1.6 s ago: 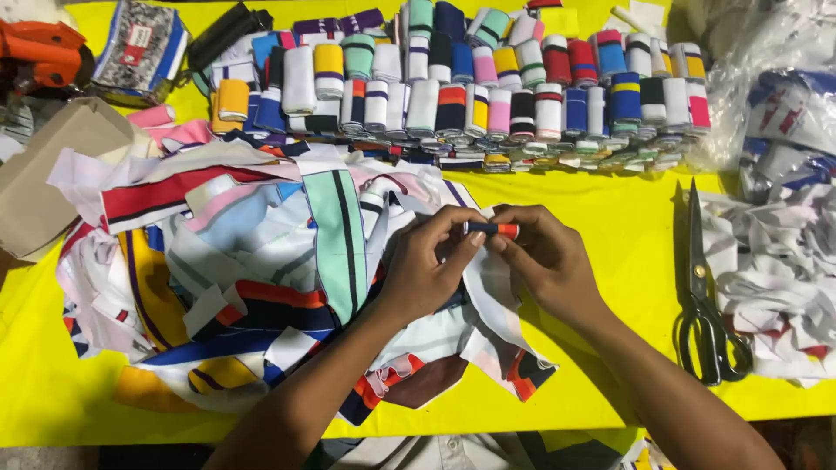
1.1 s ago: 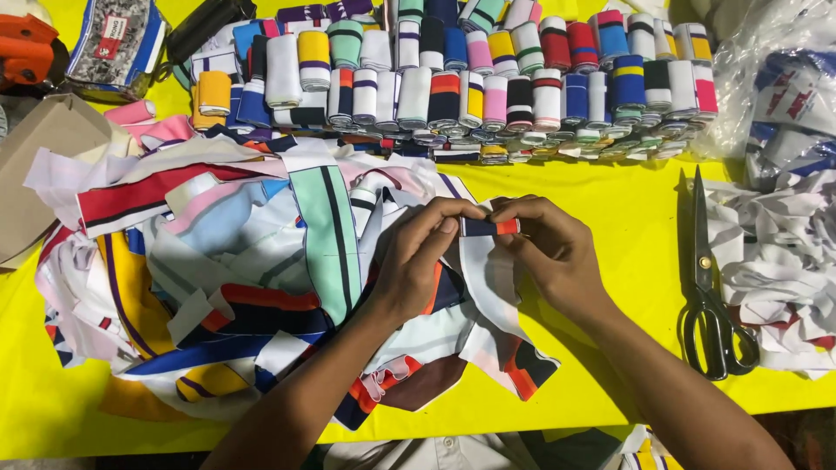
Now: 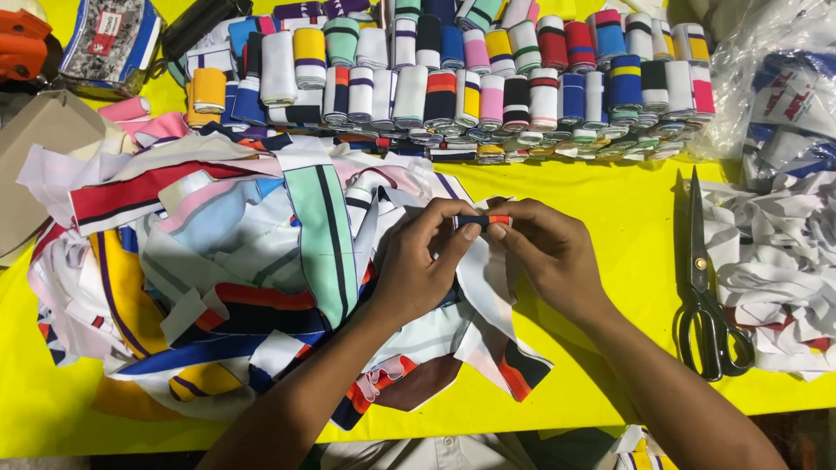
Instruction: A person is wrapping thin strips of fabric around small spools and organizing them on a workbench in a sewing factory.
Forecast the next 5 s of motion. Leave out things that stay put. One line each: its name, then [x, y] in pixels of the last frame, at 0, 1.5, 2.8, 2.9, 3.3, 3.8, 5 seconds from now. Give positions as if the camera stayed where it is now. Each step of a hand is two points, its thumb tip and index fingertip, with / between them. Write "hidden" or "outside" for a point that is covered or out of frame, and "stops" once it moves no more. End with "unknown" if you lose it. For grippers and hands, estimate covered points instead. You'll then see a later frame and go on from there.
left hand: [474, 223]/[475, 215] [491, 249]/[484, 198] [445, 213]/[465, 196] [467, 228]/[472, 206] [474, 228]/[475, 215] stops

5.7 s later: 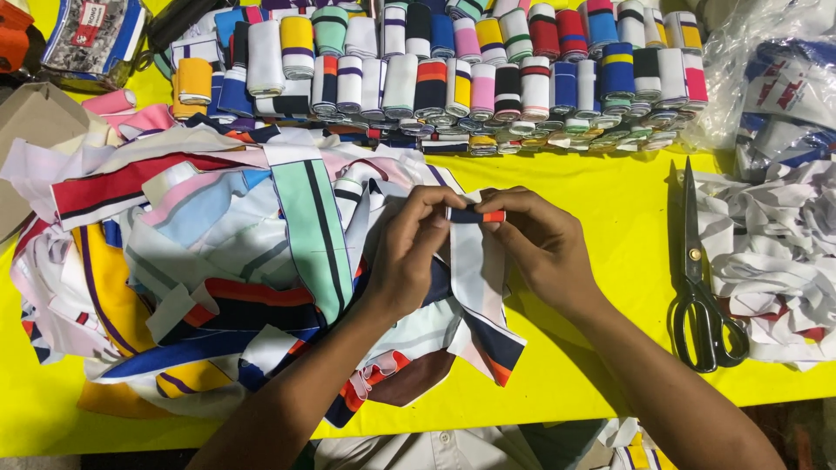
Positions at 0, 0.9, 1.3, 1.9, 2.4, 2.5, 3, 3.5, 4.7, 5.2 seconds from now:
left hand: [439, 213]/[457, 205] [464, 217]/[465, 204] [464, 217]/[469, 200] [462, 220]/[462, 205] [461, 222]/[468, 204] [458, 222]/[466, 202] [464, 219]/[468, 206] stops
right hand: [492, 224]/[480, 206] [490, 216]/[479, 186] [494, 219]/[485, 199] [487, 230]/[476, 204] [493, 224]/[483, 201] [495, 225]/[486, 204] [492, 221]/[479, 191] [495, 218]/[478, 190] [491, 226]/[480, 204] [491, 225]/[481, 203]

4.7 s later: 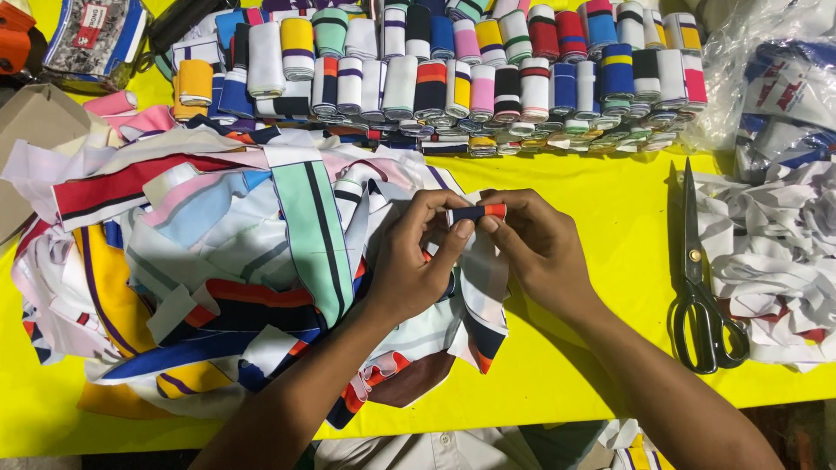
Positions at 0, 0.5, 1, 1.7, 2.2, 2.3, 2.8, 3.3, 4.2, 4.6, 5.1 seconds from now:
left hand: [466, 225]/[463, 208] [465, 220]/[466, 205] [454, 211]/[459, 191] [464, 215]/[463, 207] [462, 216]/[460, 209] [461, 219]/[459, 207] [457, 221]/[464, 201] [488, 251]/[472, 180] [473, 224]/[465, 186] [463, 220]/[461, 203] [465, 230]/[469, 211]

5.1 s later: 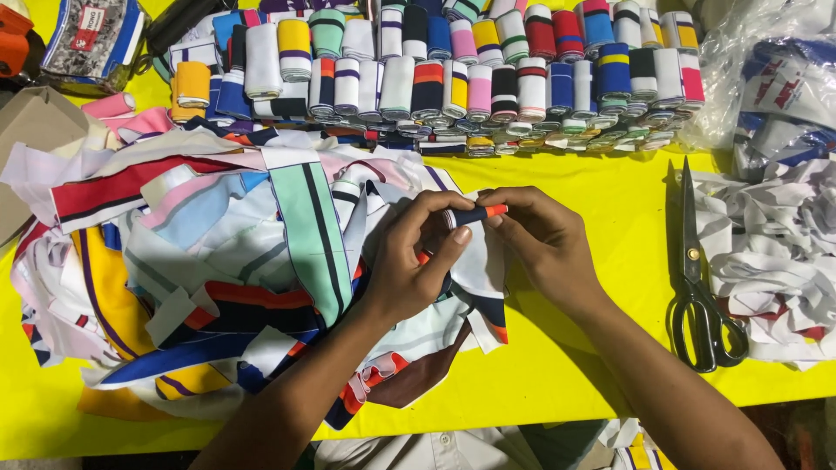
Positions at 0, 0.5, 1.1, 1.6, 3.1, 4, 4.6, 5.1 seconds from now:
left hand: [462, 230]/[467, 210] [459, 221]/[461, 204] [463, 222]/[463, 214] [456, 221]/[463, 201] [461, 225]/[464, 206] [459, 224]/[466, 201] stops

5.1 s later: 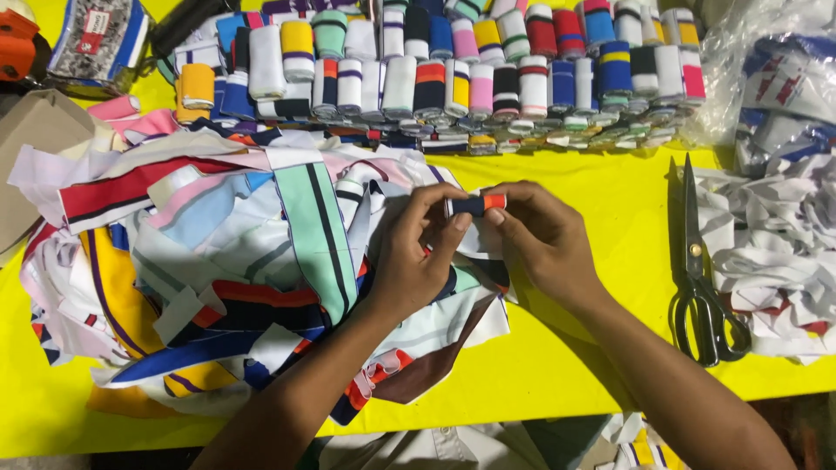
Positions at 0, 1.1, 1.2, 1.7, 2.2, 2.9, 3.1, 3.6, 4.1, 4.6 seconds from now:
navy, orange and white fabric strip: [475, 205] [473, 220] stops
left hand: [461, 220]/[462, 198] [463, 227]/[464, 211] [463, 227]/[463, 213] [443, 212]/[472, 209] [466, 228]/[467, 213] [452, 221]/[466, 206] [447, 224]/[463, 209] [463, 229]/[461, 212] [464, 230]/[466, 218] [462, 232]/[467, 216]
right hand: [497, 221]/[487, 193] [492, 235]/[485, 212] [490, 237]/[485, 205] [494, 232]/[487, 210] [486, 236]/[483, 196] [491, 233]/[483, 207] stops

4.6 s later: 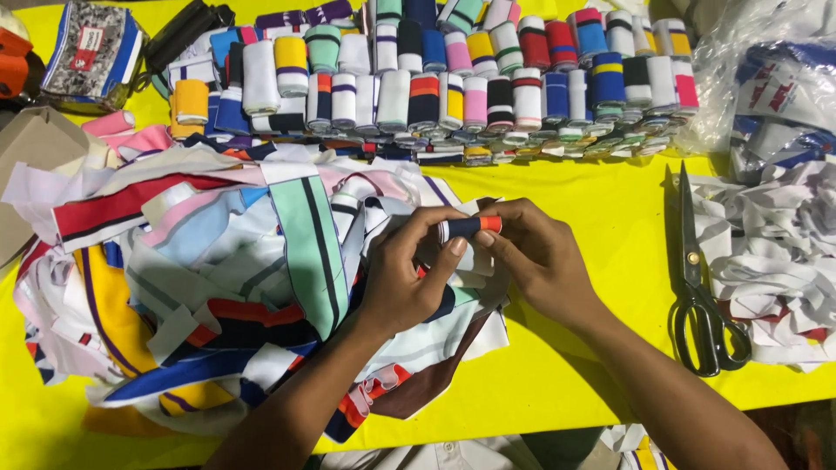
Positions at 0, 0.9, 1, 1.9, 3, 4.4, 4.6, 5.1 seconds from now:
left hand: [460, 239]/[466, 222] [462, 235]/[455, 203] [459, 231]/[456, 211] [451, 233]/[458, 218] [464, 228]/[462, 211] [481, 242]/[469, 227] [476, 242]/[468, 230] [479, 243]/[471, 235]
right hand: [489, 240]/[479, 214] [492, 230]/[486, 189] [491, 230]/[485, 192] [486, 239]/[475, 211] [483, 240]/[474, 210] [489, 233]/[485, 193] [483, 236]/[482, 199] [484, 236]/[480, 208]

